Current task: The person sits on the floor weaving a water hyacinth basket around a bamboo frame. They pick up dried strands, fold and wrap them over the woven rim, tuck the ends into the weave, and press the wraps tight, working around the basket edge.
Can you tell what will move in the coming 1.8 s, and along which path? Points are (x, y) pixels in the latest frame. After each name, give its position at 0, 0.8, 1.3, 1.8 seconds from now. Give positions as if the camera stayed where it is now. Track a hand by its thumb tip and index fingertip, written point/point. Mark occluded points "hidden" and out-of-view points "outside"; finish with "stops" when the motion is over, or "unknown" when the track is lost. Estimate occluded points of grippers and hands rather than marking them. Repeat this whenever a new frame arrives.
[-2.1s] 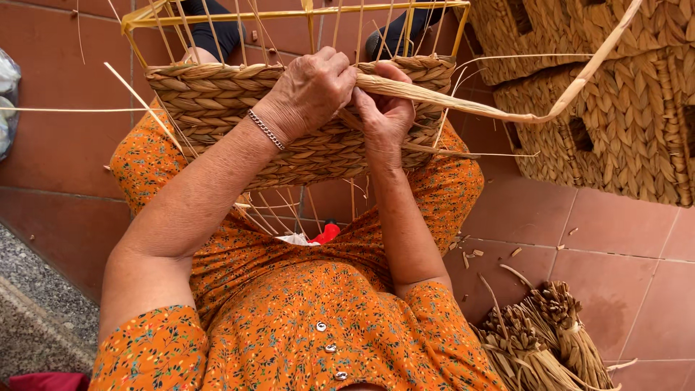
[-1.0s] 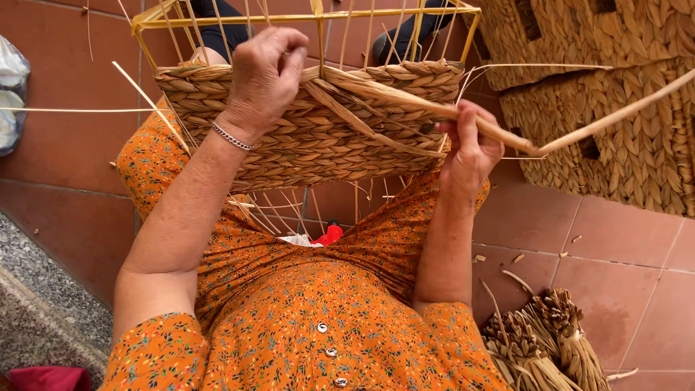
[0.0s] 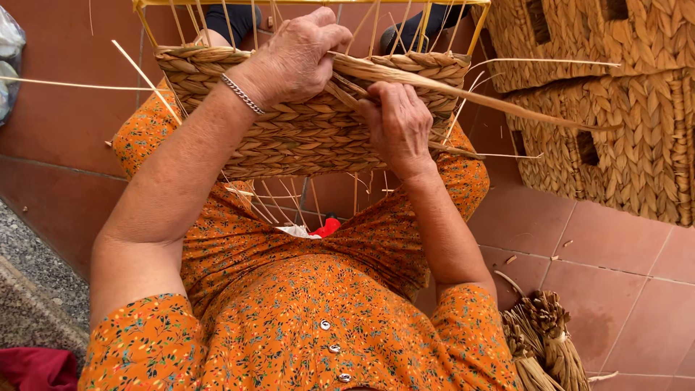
dried water hyacinth strand: (478, 99) (517, 53) (439, 120) (466, 118)
left hand: (327, 52)/(343, 41) (346, 56)/(353, 55) (349, 52)/(344, 53) (341, 45)/(339, 38)
right hand: (364, 101)/(375, 93) (401, 35)/(400, 31) (395, 62)/(410, 37) (377, 80)/(398, 84)

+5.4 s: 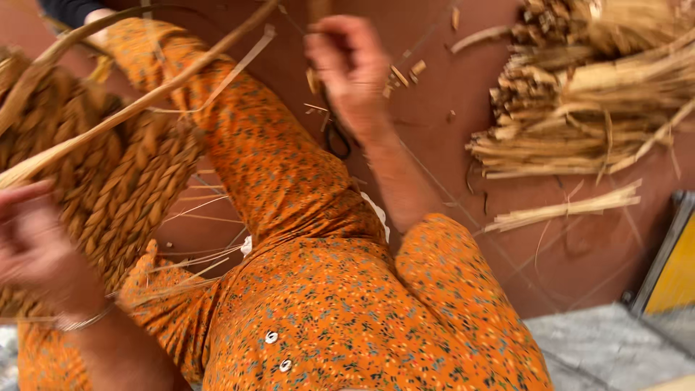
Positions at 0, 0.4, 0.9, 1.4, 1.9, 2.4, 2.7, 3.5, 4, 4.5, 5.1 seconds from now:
partly woven basket on yellow frame: (76, 179) (60, 214) (60, 214) (60, 214) (101, 192) (101, 187) (94, 192) (100, 191) (97, 192) (99, 192) (109, 188)
dried water hyacinth strand: (141, 105) (141, 105) (141, 105) (141, 105) (139, 48) (126, 37) (112, 42) hidden hidden hidden hidden
dried water hyacinth strand: (318, 27) outside (340, 55) (186, 158) (139, 220) (139, 223) (61, 51) outside outside outside outside
left hand: (95, 183)/(92, 180) (344, 111)/(349, 109) (240, 165)/(237, 154) (184, 163)/(155, 159) (40, 132)/(31, 139) (49, 134)/(39, 143) (42, 118)/outside (75, 127)/(56, 98) (29, 95)/(33, 97) (51, 96)/(27, 104) (55, 62)/(55, 61)
right hand: (314, 34)/(317, 23) outside outside (189, 148)/(173, 143) (41, 113)/(43, 105) (50, 130)/(46, 118) (97, 141)/(77, 122) outside (49, 20)/outside (94, 85)/(106, 57) (125, 70)/(106, 65)

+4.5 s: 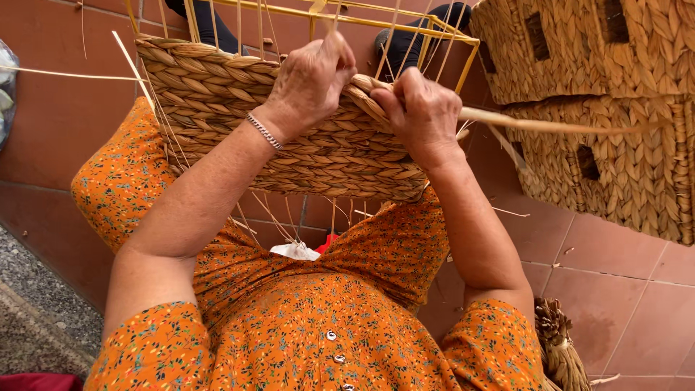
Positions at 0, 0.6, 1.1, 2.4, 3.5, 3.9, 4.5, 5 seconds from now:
dried water hyacinth strand: (510, 122) (474, 127) (504, 142) (392, 104) (548, 140) (558, 52) (531, 88) (498, 144)
left hand: (353, 67)/(346, 59) (356, 48)/(357, 48) (351, 84)/(378, 64) (369, 57)/(365, 51) (374, 60)/(389, 58) (388, 102)/(383, 83) (381, 87)/(376, 80) (386, 58)/(383, 47)
right hand: (374, 90)/(401, 94) (401, 110)/(407, 104) (411, 91)/(414, 81) (397, 93)/(419, 102) (440, 104)/(452, 101) (443, 59)/(450, 47) (408, 77)/(437, 75) (411, 101)/(433, 111)

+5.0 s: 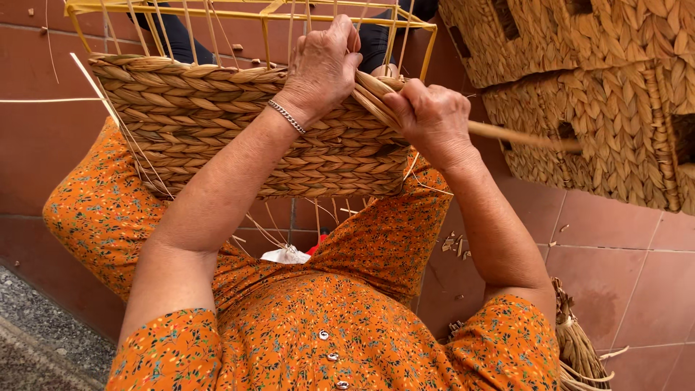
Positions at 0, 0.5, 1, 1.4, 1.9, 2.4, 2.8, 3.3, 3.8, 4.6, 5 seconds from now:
dried water hyacinth strand: (478, 128) (476, 102) (499, 113) (502, 119) (475, 110) hidden hidden hidden hidden hidden hidden
left hand: (357, 52)/(352, 41) (357, 53)/(363, 49) (359, 71)/(376, 46) (375, 63)/(369, 56) (360, 53)/(357, 48) (381, 63)/(377, 65) (389, 66)/(380, 62) (366, 76)/(360, 72) (372, 52)/(370, 34) (377, 85)/(387, 70) (373, 57)/(368, 38)
right hand: (387, 94)/(410, 101) (394, 106)/(405, 94) (411, 95)/(416, 78) (405, 65)/(403, 58) (383, 32)/(389, 41) (398, 77)/(415, 28) (410, 55)/(421, 32) (378, 63)/(405, 66) (408, 93)/(428, 97) (449, 91)/(453, 88) (392, 46)/(399, 43)

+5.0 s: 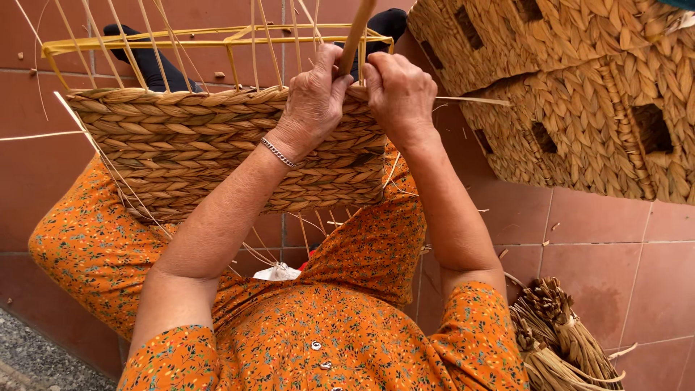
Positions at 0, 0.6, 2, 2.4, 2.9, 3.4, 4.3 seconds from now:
left hand: (347, 74)/(340, 57) (365, 87)/(363, 77) (357, 78)/(371, 68) (360, 88)/(372, 81) (370, 78)/(367, 73) (374, 70)/(371, 48) (372, 88)/(358, 93)
right hand: (363, 63)/(370, 59) (391, 62)/(395, 53) (392, 95)/(386, 86) (427, 83)/(426, 64) (423, 59)/(422, 58) (387, 79)/(389, 67) (372, 60)/(377, 51)

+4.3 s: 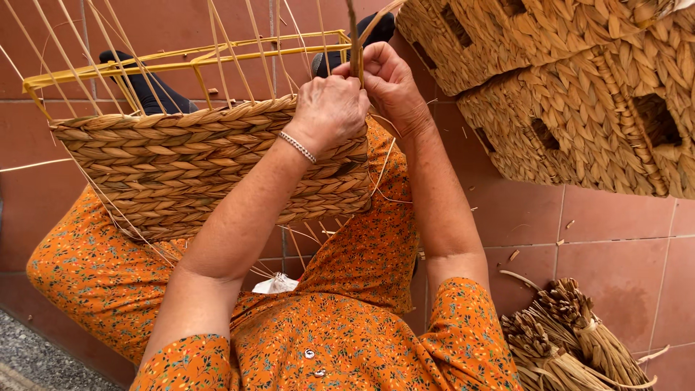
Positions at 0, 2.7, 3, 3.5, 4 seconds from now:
partly woven basket on yellow frame: (223, 161) (219, 151) (200, 142) (199, 143) (220, 144)
loose bunch of dried strands: hidden (526, 370) (506, 318) (502, 313) (502, 313)
flat pale dried strand: hidden outside outside (505, 366) (497, 205)
left hand: (362, 92)/(349, 98) (219, 124)/(221, 121) (186, 116)/(190, 114) (188, 124)/(200, 120) (234, 146)/(243, 140)
right hand: (357, 65)/(361, 56) (474, 288)/(472, 295) (475, 223)/(473, 253) (441, 254)/(452, 249) (477, 199)/(484, 198)

